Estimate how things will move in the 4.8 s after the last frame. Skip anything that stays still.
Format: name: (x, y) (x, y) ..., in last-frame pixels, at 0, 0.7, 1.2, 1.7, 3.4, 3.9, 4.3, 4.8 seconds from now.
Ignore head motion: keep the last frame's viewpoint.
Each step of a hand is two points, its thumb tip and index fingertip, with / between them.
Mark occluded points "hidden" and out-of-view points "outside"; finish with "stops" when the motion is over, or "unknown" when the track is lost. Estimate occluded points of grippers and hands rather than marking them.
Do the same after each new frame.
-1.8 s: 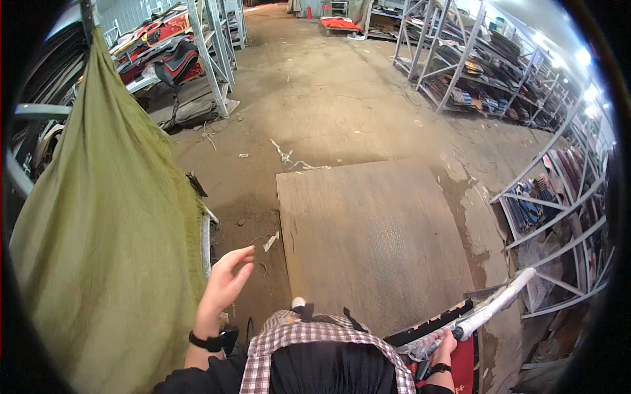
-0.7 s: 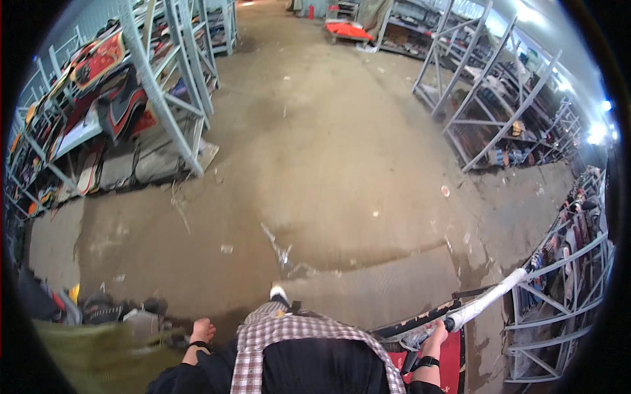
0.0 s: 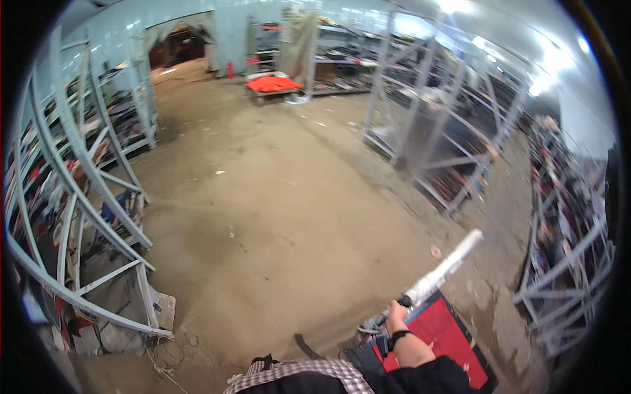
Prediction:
bundle of red-and-black mats and a white wrapped roll: (419, 310) (331, 193) (285, 137) (258, 115) (214, 74) (209, 70) (204, 70) (199, 66)
left hand: (219, 370)/(217, 366) (179, 204)/(178, 202) (159, 234)/(162, 238) (151, 160)/(150, 163) (153, 124)/(153, 125) (159, 88)/(159, 90) (159, 101)/(159, 102) (153, 97)/(153, 98)
right hand: (392, 301)/(392, 304) (316, 188)/(316, 191) (275, 136)/(275, 139) (253, 114)/(252, 116) (211, 74)/(212, 77) (206, 71)/(207, 73) (201, 71)/(202, 72) (197, 67)/(197, 68)

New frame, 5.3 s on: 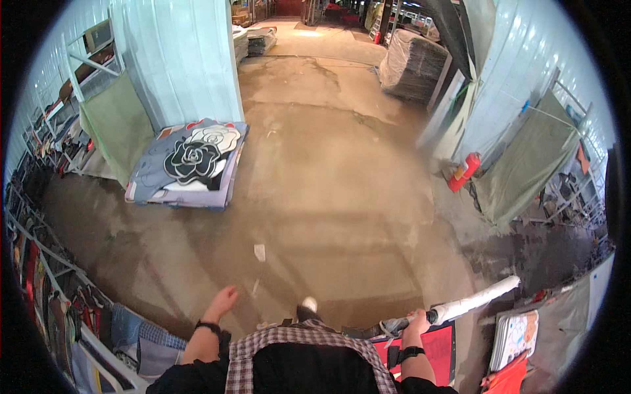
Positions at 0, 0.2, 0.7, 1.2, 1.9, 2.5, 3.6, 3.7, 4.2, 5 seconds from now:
bundle of red-and-black mats and a white wrapped roll: (432, 323) (429, 274) (408, 192) (378, 131) (350, 90) (335, 68) (328, 48) (327, 48) (324, 41) (319, 33)
left hand: (235, 297)/(234, 292) (225, 315)/(223, 316) (228, 209)/(227, 212) (245, 147)/(242, 150) (243, 109)/(241, 111) (246, 102)/(245, 102) (264, 60)/(263, 62) (264, 60)/(263, 62) (273, 44)/(272, 45) (264, 50)/(263, 51)
right hand: (421, 309)/(419, 312) (415, 259)/(411, 263) (401, 182)/(398, 186) (367, 126)/(367, 129) (345, 87)/(344, 89) (330, 66)/(330, 67) (324, 47)/(324, 48) (324, 47)/(324, 48) (322, 41)/(322, 41) (317, 33)/(317, 33)

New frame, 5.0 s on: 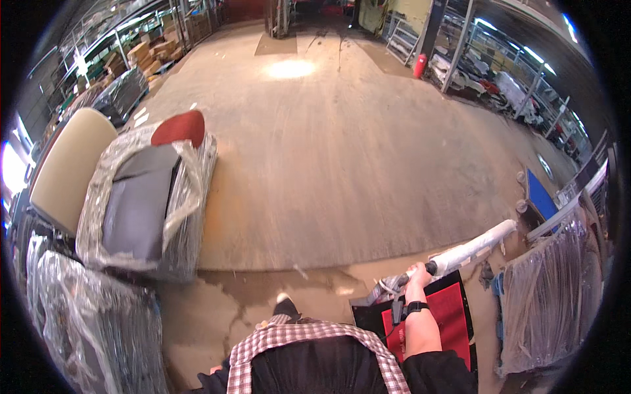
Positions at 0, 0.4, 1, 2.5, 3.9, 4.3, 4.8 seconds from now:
bundle of red-and-black mats and a white wrapped roll: (432, 284) (402, 210) (381, 137) (353, 67) (343, 37) (340, 32) (338, 27)
left hand: (216, 359)/(214, 357) (213, 206)/(210, 202) (217, 210)/(216, 210) (254, 76)/(254, 77) (289, 33)/(288, 34) (281, 47)/(278, 49) (288, 32)/(287, 33)
right hand: (418, 263)/(418, 266) (388, 196)/(388, 197) (369, 129)/(370, 132) (348, 66)/(349, 68) (340, 38)/(341, 39) (338, 32)/(338, 33) (335, 27)/(336, 28)

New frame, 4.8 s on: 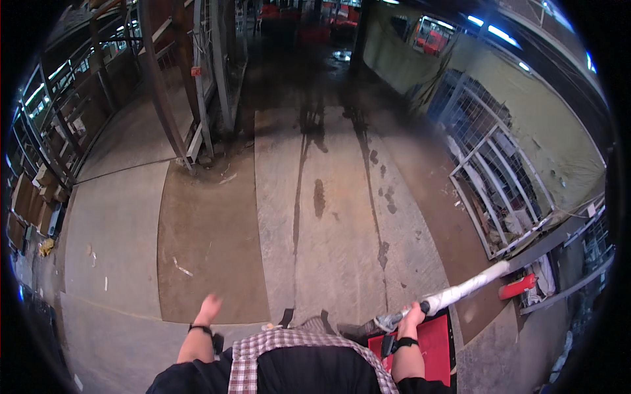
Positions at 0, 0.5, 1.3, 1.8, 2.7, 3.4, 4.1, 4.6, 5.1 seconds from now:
bundle of red-and-black mats and a white wrapped roll: (427, 317) (408, 234) (371, 142) (351, 105) (331, 64) (319, 50) (313, 43) (305, 34) (300, 26)
left hand: (221, 301)/(217, 298) (221, 262)/(218, 261) (227, 140)/(222, 141) (238, 130)/(235, 133) (257, 76)/(256, 78) (254, 62)/(254, 63) (248, 66)/(247, 67) (252, 34)/(252, 35) (256, 33)/(255, 34)
right hand: (413, 303)/(415, 304) (394, 222)/(396, 224) (361, 134)/(362, 137) (344, 100)/(345, 104) (327, 62)/(327, 65) (315, 48)/(315, 51) (312, 42)/(312, 44) (304, 33)/(303, 35) (299, 26)/(299, 26)

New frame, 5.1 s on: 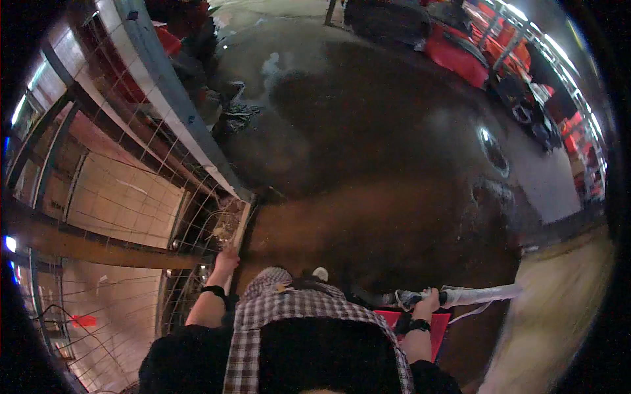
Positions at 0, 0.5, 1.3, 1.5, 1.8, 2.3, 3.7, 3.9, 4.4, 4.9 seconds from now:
bundle of red-and-black mats and a white wrapped roll: (437, 304) (431, 193) (393, 74) (378, 59) (357, 37) outside outside outside outside outside
left hand: (238, 258)/(237, 250) (255, 159)/(254, 158) (207, 105)/(206, 109) (207, 96)/(209, 100) (200, 50)/(199, 53) (199, 31)/(198, 34) (199, 1)/(198, 4) outside outside outside
right hand: (435, 288)/(433, 291) (428, 180)/(423, 186) (385, 69)/(386, 79) (372, 51)/(375, 64) (353, 34)/(353, 40) outside outside outside outside outside

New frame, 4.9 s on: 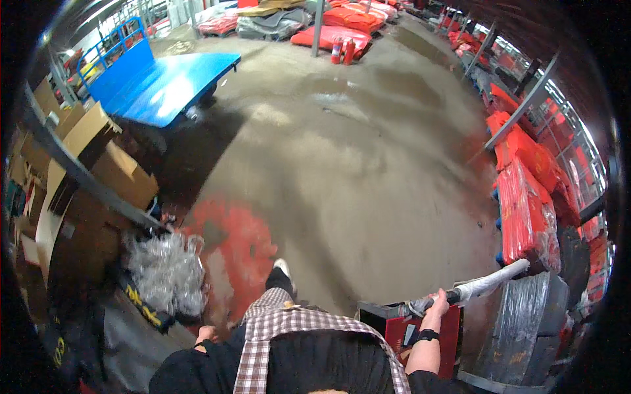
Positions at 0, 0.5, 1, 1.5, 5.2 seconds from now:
bundle of red-and-black mats and a white wrapped roll: (446, 307) (440, 223) (417, 144) (389, 97) (205, 21)
left hand: (214, 330)/(214, 328) (255, 157)/(254, 153) (232, 163)/(230, 166) (246, 78)/(244, 80) (152, 56)/(151, 58)
right hand: (439, 292)/(437, 296) (433, 212)/(432, 216) (410, 140)/(409, 144) (382, 96)/(382, 98) (203, 23)/(203, 24)

